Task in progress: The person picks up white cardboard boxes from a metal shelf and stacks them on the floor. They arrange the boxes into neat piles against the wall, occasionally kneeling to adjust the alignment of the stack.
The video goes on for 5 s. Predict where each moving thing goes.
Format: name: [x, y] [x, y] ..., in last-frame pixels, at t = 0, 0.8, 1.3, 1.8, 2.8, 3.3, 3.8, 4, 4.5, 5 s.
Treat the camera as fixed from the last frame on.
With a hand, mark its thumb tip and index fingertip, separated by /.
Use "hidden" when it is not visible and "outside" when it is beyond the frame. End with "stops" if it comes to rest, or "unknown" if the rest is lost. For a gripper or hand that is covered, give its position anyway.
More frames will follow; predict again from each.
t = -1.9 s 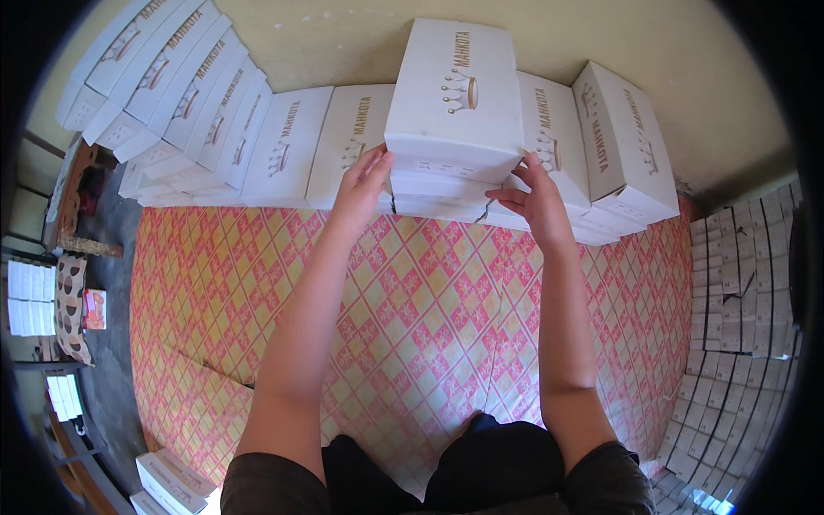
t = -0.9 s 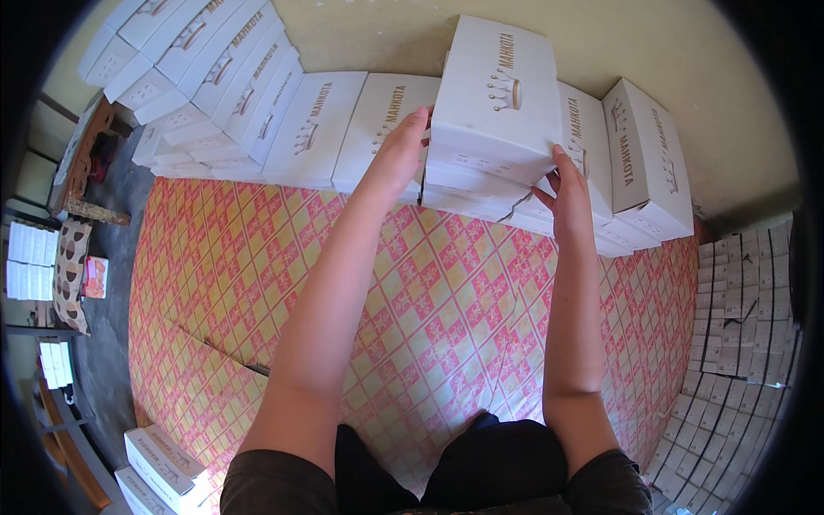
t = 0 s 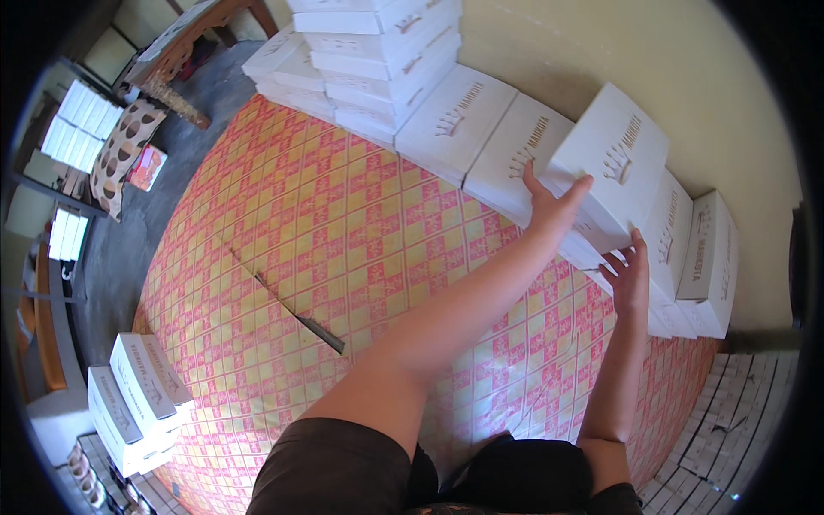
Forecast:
white MAHKOTA shoe box: [610, 165] [360, 195] [254, 233] [240, 227] [349, 209] [593, 374] [684, 420] [680, 426] [704, 389] [707, 330]
left hand: [585, 179]/[528, 166] [341, 220]/[330, 200] [265, 263]/[256, 256] [243, 261]/[251, 248] [255, 249]/[299, 229] [424, 365]/[438, 327] [608, 434]/[626, 379] [625, 442]/[631, 398] [663, 391]/[650, 366] [659, 358]/[648, 329]
right hand: [641, 232]/[624, 231] [492, 182]/[467, 193] [376, 214]/[377, 218] [372, 186]/[362, 201] [452, 178]/[413, 190] [572, 325]/[570, 280] [658, 426]/[651, 406] [650, 462]/[645, 436] [661, 416]/[650, 416] [679, 339]/[670, 348]

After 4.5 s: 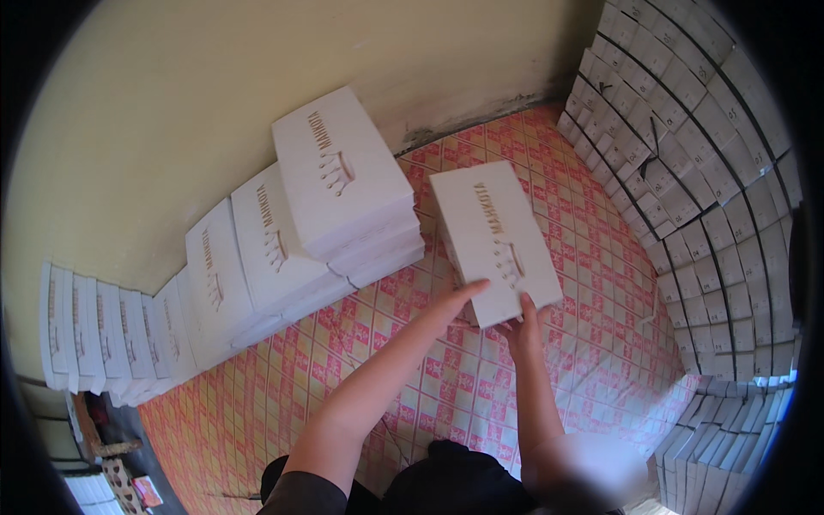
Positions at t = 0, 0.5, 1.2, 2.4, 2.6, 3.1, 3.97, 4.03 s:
white MAHKOTA shoe box: [496, 241] [437, 184] [444, 216] stops
left hand: [488, 282]/[464, 269] [439, 270]/[416, 254] [309, 332]/[317, 318] unknown
right hand: [527, 293]/[538, 288] [455, 213]/[480, 213] [364, 310]/[363, 319] unknown

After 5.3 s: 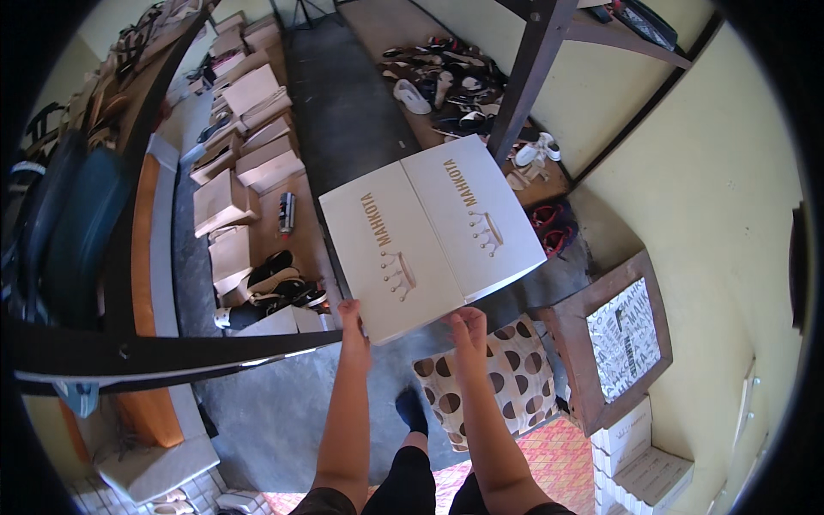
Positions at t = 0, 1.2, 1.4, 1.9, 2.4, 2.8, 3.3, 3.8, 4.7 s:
white MAHKOTA shoe box: [390, 251] [450, 419] [527, 457] outside outside [623, 476] [629, 454] [634, 451] [651, 489]
left hand: [358, 302]/[356, 294] [404, 475]/[385, 437] [467, 499]/[460, 463] outside outside/[574, 512] [612, 483]/[611, 466] [613, 456]/[605, 455] [619, 453]/[611, 452] [652, 467]/[641, 476]
right hand: [457, 316]/[461, 310] [466, 491]/[482, 448] outside/[528, 489] outside outside [600, 503]/[590, 501] [616, 478]/[608, 474] [620, 474]/[610, 472] outside

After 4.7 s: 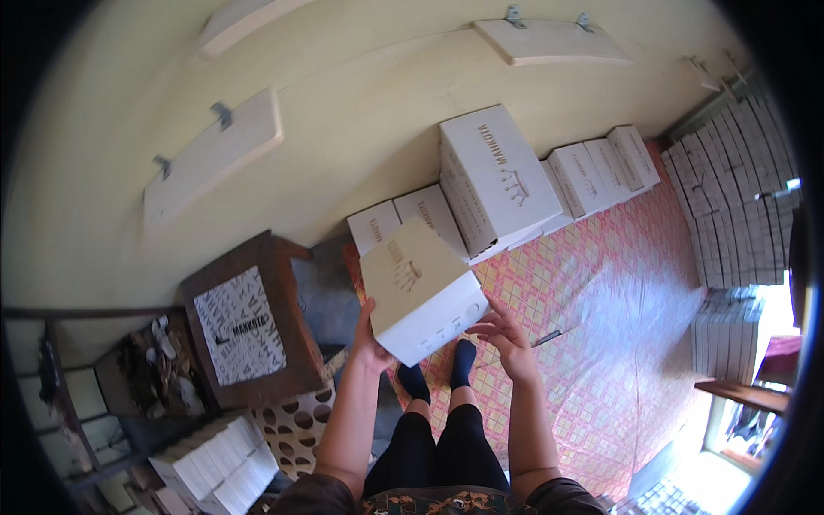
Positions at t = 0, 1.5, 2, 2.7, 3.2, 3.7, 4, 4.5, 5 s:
white MAHKOTA shoe box: [420, 290] [482, 424] [474, 404] [467, 396] [468, 397] [522, 408] [572, 395] [650, 349] [663, 304]
left hand: [369, 302]/[400, 301] [446, 435]/[462, 427] [448, 426]/[456, 415] [433, 401]/[450, 399] [431, 401]/[449, 399] [486, 415]/[501, 409] [538, 404]/[549, 397] [630, 360]/[633, 356] [651, 311]/[646, 312]
right hand: [491, 341]/[487, 300] [535, 453]/[531, 429] [532, 415]/[520, 411] [508, 388]/[500, 397] [511, 390]/[503, 399] [570, 413]/[557, 414] [610, 403]/[599, 397] [678, 359]/[667, 357] [689, 318]/[678, 319]

